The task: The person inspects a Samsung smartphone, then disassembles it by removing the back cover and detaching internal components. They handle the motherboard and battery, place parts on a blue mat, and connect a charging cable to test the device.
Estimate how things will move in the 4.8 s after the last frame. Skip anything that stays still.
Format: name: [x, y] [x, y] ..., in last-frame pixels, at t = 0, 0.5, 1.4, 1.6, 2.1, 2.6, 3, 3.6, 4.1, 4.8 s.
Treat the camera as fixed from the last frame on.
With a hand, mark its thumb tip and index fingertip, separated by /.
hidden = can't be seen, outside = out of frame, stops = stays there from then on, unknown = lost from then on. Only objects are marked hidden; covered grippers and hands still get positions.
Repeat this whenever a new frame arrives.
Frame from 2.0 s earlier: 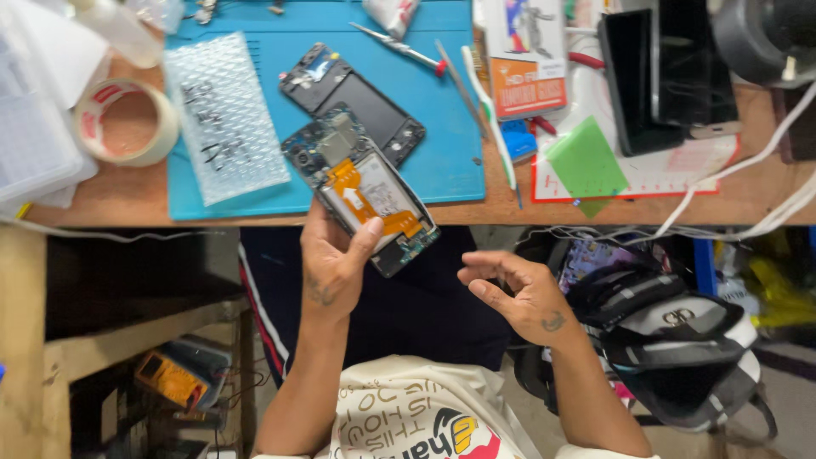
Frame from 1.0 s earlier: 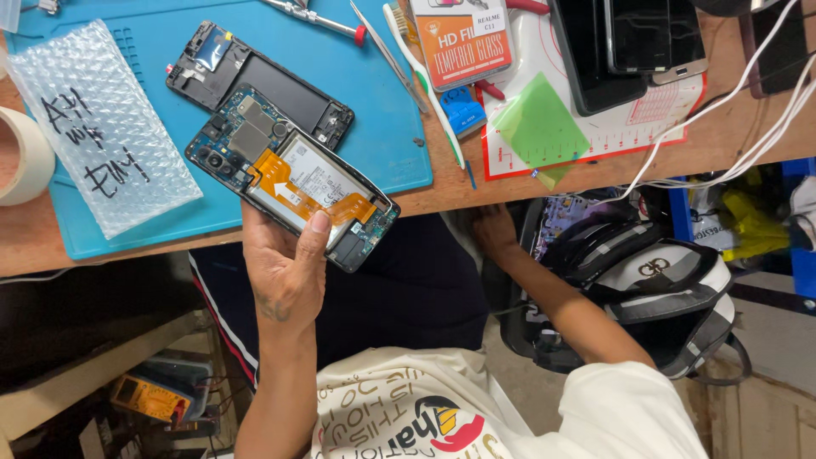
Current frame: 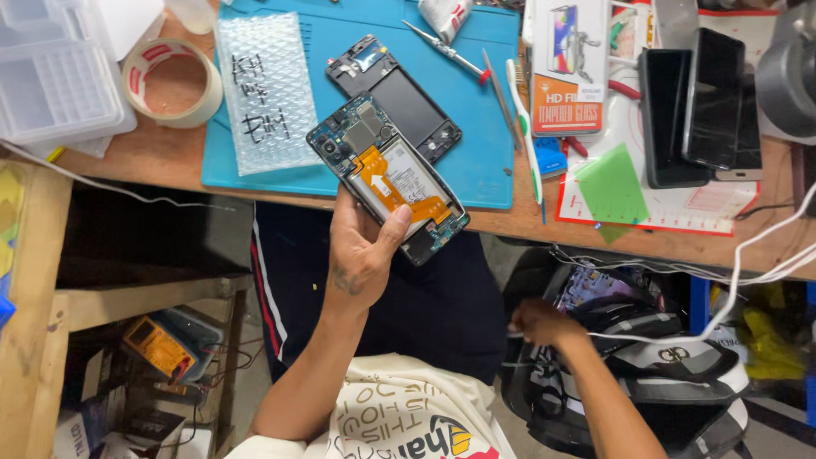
opened Samsung smartphone with orange flex cable: [388, 179] [360, 171] [362, 171] [373, 170] [356, 183] [354, 180] [364, 176] [395, 173] [384, 175] [386, 174]
white single-plug charging cable: [663, 339] [638, 267] [659, 278] stops
white multi-plug charging cable: [771, 274] [771, 274] [771, 274] [771, 274] [731, 272] [697, 289] [704, 267] [703, 279] [684, 281] [663, 273]
left hand: [405, 211]/[382, 162] [381, 203]/[354, 157] [383, 205]/[353, 154] [396, 207]/[363, 153] [378, 216]/[352, 169] [375, 213]/[351, 168] [387, 210]/[359, 163] [409, 198]/[388, 157] [441, 221]/[380, 167] [447, 227]/[388, 175]
right hand: [524, 334]/[514, 326] [513, 240]/[509, 235] [514, 339]/[503, 325] [528, 319]/[527, 306] [546, 262]/[553, 230] [504, 315]/[502, 303] [542, 286]/[527, 287] [523, 260]/[521, 222] [472, 262]/[482, 246] [466, 259]/[477, 245]

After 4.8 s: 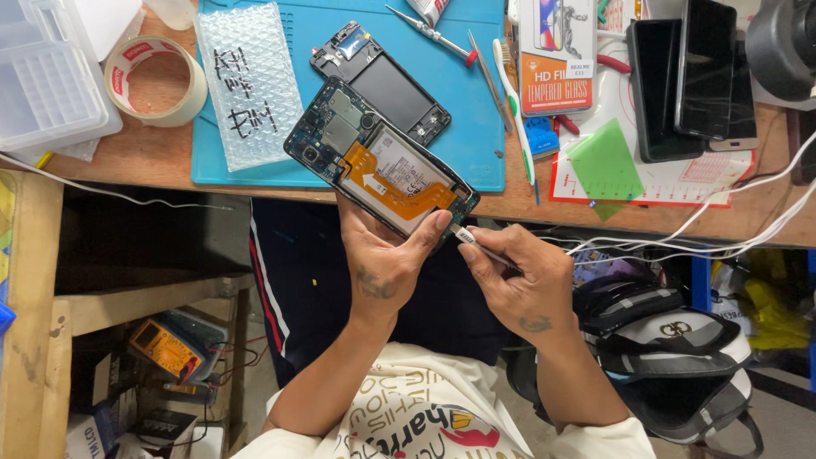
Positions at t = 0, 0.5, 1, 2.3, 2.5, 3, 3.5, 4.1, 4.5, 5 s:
opened Samsung smartphone with orange flex cable: [381, 163] [376, 163] [383, 162] [388, 186] [413, 155] [424, 105] [377, 108] [358, 125] [363, 140] [351, 143]
white multi-plug charging cable: [663, 251] [656, 252] [646, 264] stops
bubble wrap pouch with handwriting: [251, 87] [251, 87] [251, 87] [251, 87] [251, 87] [282, 108] [295, 144] [354, 185] [342, 185] [316, 150]
left hand: [445, 214]/[383, 164] [439, 212]/[384, 165] [446, 210]/[389, 166] [451, 263]/[399, 187] [380, 224]/[359, 172] [322, 197]/[295, 153] [386, 231]/[372, 186] [349, 195]/[264, 130] [355, 200]/[242, 132] [352, 208]/[315, 155]
right hand: [465, 247]/[476, 232] [455, 241]/[464, 223] [455, 259]/[484, 203] [447, 220]/[436, 185] [458, 195]/[453, 166] [461, 155]/[451, 132] [419, 153]/[406, 132] [397, 154]/[388, 140] [400, 166]/[391, 155] [407, 189]/[395, 158]

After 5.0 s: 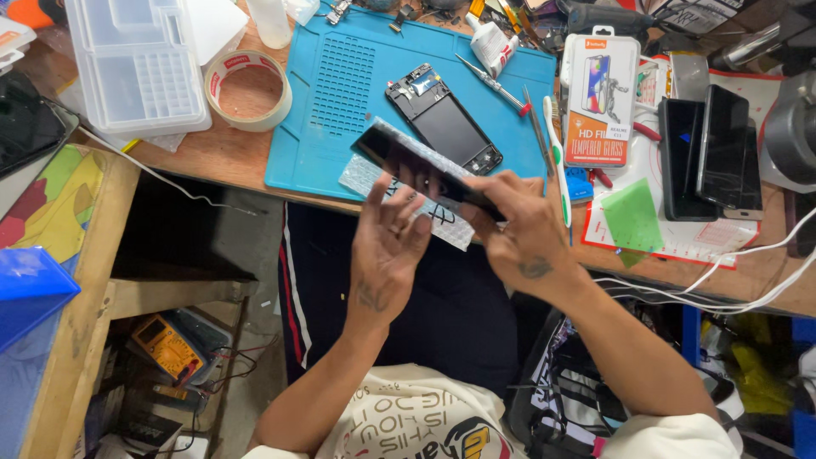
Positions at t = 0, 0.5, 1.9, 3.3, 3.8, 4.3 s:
opened Samsung smartphone with orange flex cable: [427, 166] [430, 202] [454, 207] [472, 214] [479, 197] [485, 193]
long metal tweezers: [537, 128] [537, 128] [566, 306] [548, 339] [588, 307] [593, 304]
left hand: [424, 222]/[387, 172] [455, 238]/[432, 168] [481, 251]/[456, 170] [511, 246]/[463, 173] [530, 236]/[470, 163] [537, 237]/[475, 157]
right hand: [469, 212]/[463, 184] [473, 231]/[461, 196] [528, 265]/[550, 258] [509, 284]/[529, 281] [538, 269]/[562, 257] [543, 264]/[566, 252]

